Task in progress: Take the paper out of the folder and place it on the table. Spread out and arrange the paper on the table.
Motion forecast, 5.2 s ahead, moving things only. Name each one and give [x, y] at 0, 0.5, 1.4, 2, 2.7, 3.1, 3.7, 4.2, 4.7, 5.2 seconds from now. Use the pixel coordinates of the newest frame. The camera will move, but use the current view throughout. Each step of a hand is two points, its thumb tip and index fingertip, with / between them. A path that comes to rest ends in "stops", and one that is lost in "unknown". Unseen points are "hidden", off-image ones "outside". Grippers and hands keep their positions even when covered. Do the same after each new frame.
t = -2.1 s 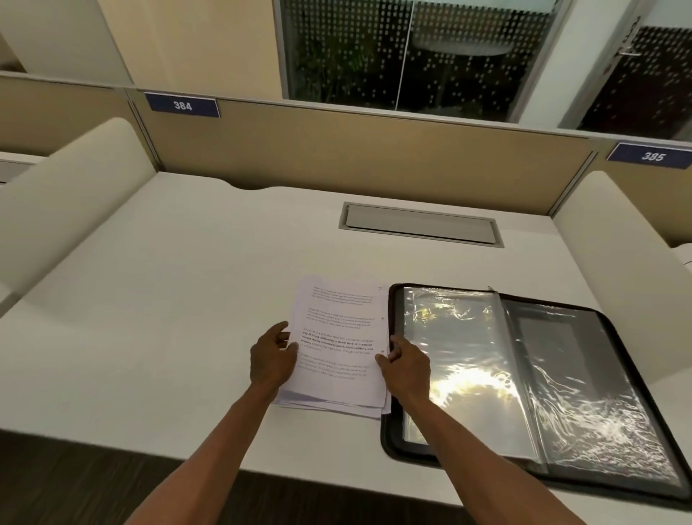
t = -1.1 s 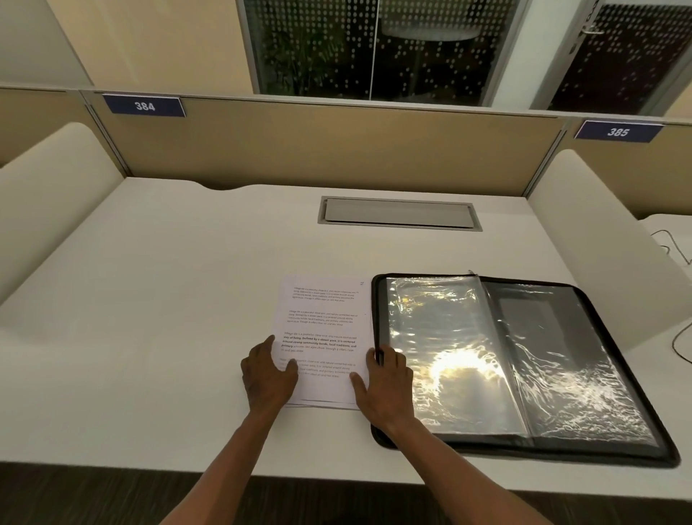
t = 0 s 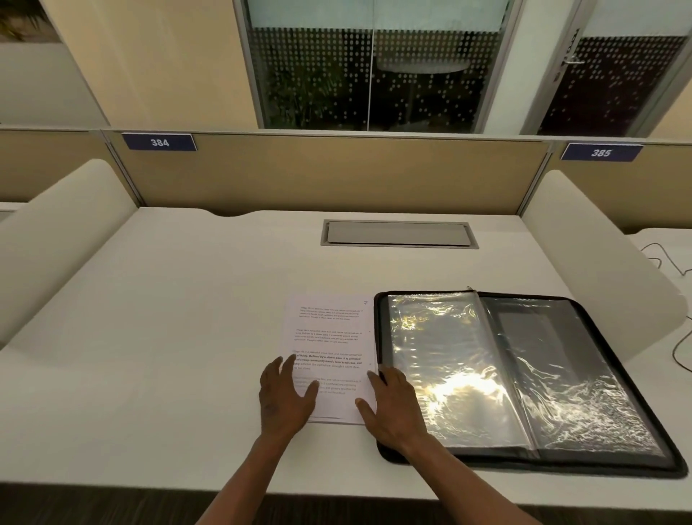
stack of printed papers: [330, 357] [327, 357] [326, 355] [317, 354] [317, 349] [321, 354] [314, 348] [315, 348] [313, 350] [316, 357]
left hand: [315, 382]/[290, 358] [311, 382]/[287, 359] [300, 317]/[281, 307] [287, 313]/[290, 309] [281, 344]/[295, 335] [300, 298]/[284, 283] [305, 327]/[305, 316] [315, 361]/[315, 324] [308, 330]/[318, 309] [295, 308]/[295, 293]
right hand: [358, 396]/[369, 369] [357, 393]/[368, 365] [334, 388]/[334, 360] [329, 390]/[331, 357] [327, 328]/[329, 357] [330, 329]/[329, 355] [334, 322]/[326, 342] [337, 321]/[330, 333] [331, 345]/[331, 311] [336, 343]/[336, 320]

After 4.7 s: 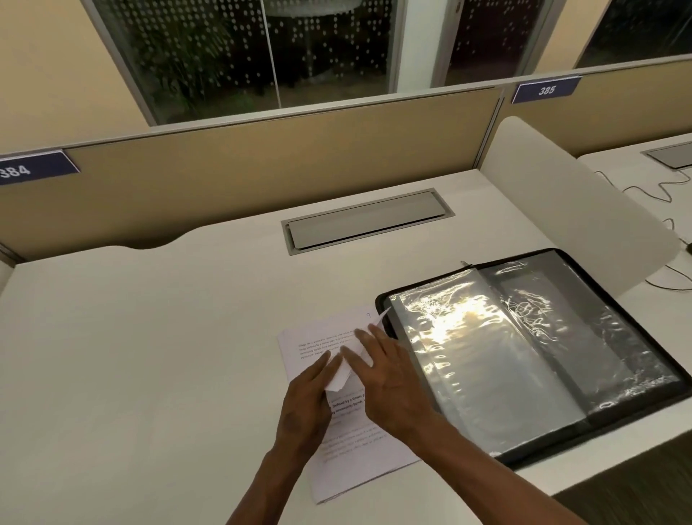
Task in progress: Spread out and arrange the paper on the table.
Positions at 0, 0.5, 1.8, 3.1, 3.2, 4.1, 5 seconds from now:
left hand: [336, 382]/[337, 351] [301, 352]/[292, 331] [301, 337]/[312, 339] [285, 342]/[281, 340] [280, 341]/[279, 342] [293, 346]/[293, 343] [306, 343]/[308, 341]
right hand: [363, 386]/[351, 347] [363, 377]/[355, 352] [349, 351]/[346, 344] [339, 362]/[336, 355] [336, 363]/[335, 355] [342, 364]/[342, 355] [333, 350]/[333, 354]

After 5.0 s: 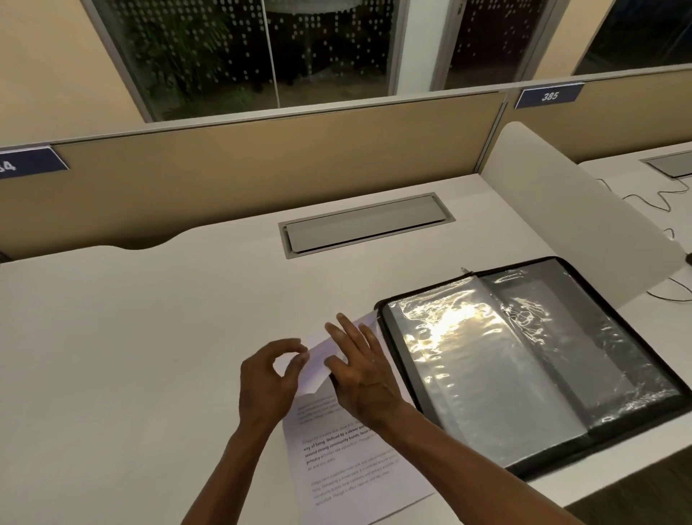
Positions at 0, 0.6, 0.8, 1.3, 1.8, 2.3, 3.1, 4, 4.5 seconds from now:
stack of printed papers: [348, 424] [348, 427] [347, 425] [348, 423] [344, 433] [347, 433] [341, 438] [332, 400] [332, 400]
printed sheet numbered 1: hidden hidden hidden hidden hidden [326, 353] [313, 331] [164, 306] [130, 336]
left hand: [303, 355]/[306, 352] [293, 352]/[290, 344] [294, 357]/[281, 339] [277, 344]/[281, 346] [306, 380]/[314, 383] [294, 365]/[278, 342] [261, 298]/[261, 301] [82, 261]/[90, 267] [10, 280]/outside
right hand: [332, 361]/[331, 365] [334, 369]/[332, 364] [333, 373]/[329, 361] [331, 368]/[328, 352] [331, 370]/[335, 365] [339, 385]/[340, 381] [344, 348]/[336, 344] [274, 307]/[273, 267] [174, 308]/[173, 295]

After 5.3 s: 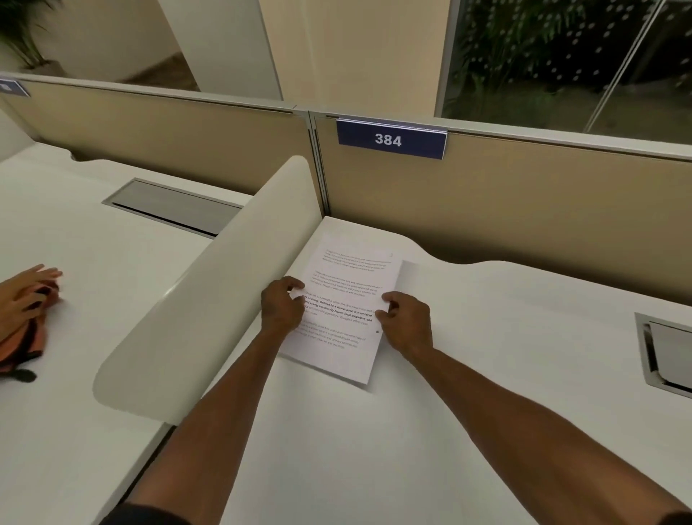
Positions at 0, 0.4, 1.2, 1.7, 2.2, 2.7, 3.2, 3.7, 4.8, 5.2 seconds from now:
printed sheet numbered 1: [341, 305] [329, 286] stops
left hand: [298, 300]/[300, 288] [304, 290]/[293, 279] [318, 288]/[298, 273] [318, 292]/[295, 277] [320, 293]/[296, 275] [539, 505]/[513, 454] outside outside outside outside
right hand: [377, 313]/[385, 296] [350, 314]/[364, 288] [358, 307]/[369, 293] [353, 310]/[369, 291] [365, 315]/[383, 289] outside outside outside outside outside

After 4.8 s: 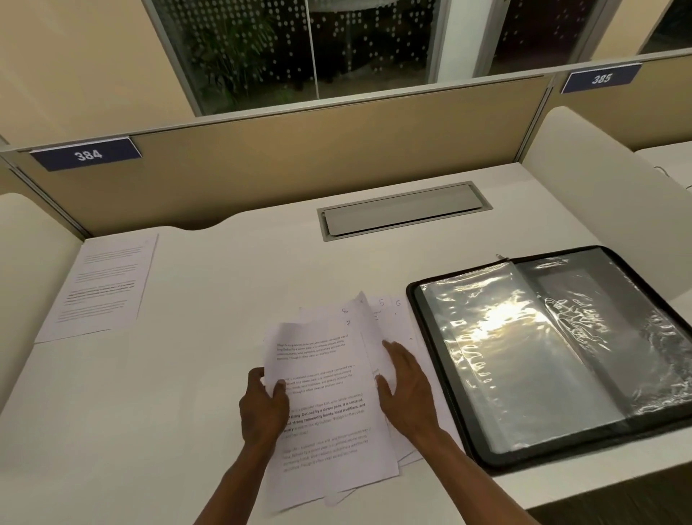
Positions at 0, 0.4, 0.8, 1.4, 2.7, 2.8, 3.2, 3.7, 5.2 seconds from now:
stack of printed papers: [341, 398] [331, 404] [334, 406] [327, 406] [322, 403] [322, 403] [323, 403] [326, 404] [331, 407]
printed sheet numbered 2: hidden hidden hidden hidden [428, 420] [427, 419] [425, 386] [421, 375] [358, 249]
left hand: [279, 381]/[271, 373] [265, 384]/[257, 377] [328, 389]/[312, 362] [335, 404]/[318, 377] [341, 409]/[322, 373] [341, 409]/[322, 372] [340, 409]/[322, 372] [339, 408]/[322, 373] [324, 388]/[307, 358]
right hand: [381, 375]/[389, 341] [388, 376]/[393, 350] [377, 371]/[383, 367] [378, 365]/[394, 336] [396, 348]/[408, 322] [400, 346]/[412, 320] [407, 329]/[410, 322] [399, 316]/[405, 317] [362, 209]/[364, 206]

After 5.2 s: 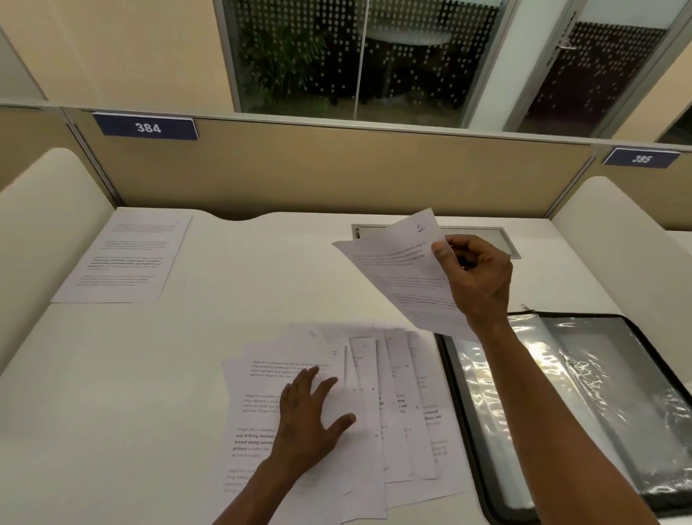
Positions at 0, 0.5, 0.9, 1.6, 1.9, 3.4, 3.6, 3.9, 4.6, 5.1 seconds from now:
stack of printed papers: [330, 424] [342, 387] stops
printed sheet numbered 2: [416, 276] [301, 256] [247, 269] [227, 265] [222, 262] [218, 258] stops
left hand: [351, 406]/[333, 371] [256, 277]/[262, 271] [198, 262]/[189, 254] [175, 272]/[156, 265] [170, 272]/[155, 264] [168, 279]/[155, 273] [169, 279]/[155, 273] [168, 278]/[155, 274] [166, 280]/[152, 276] [163, 282]/[156, 277]
right hand: [436, 240]/[438, 237] [331, 192]/[332, 192] [274, 276]/[278, 259] [242, 267]/[267, 249] [222, 286]/[239, 273] [220, 288]/[234, 273] [220, 288]/[234, 273] [220, 288]/[235, 273] [220, 288]/[235, 274] [310, 307]/[322, 286]

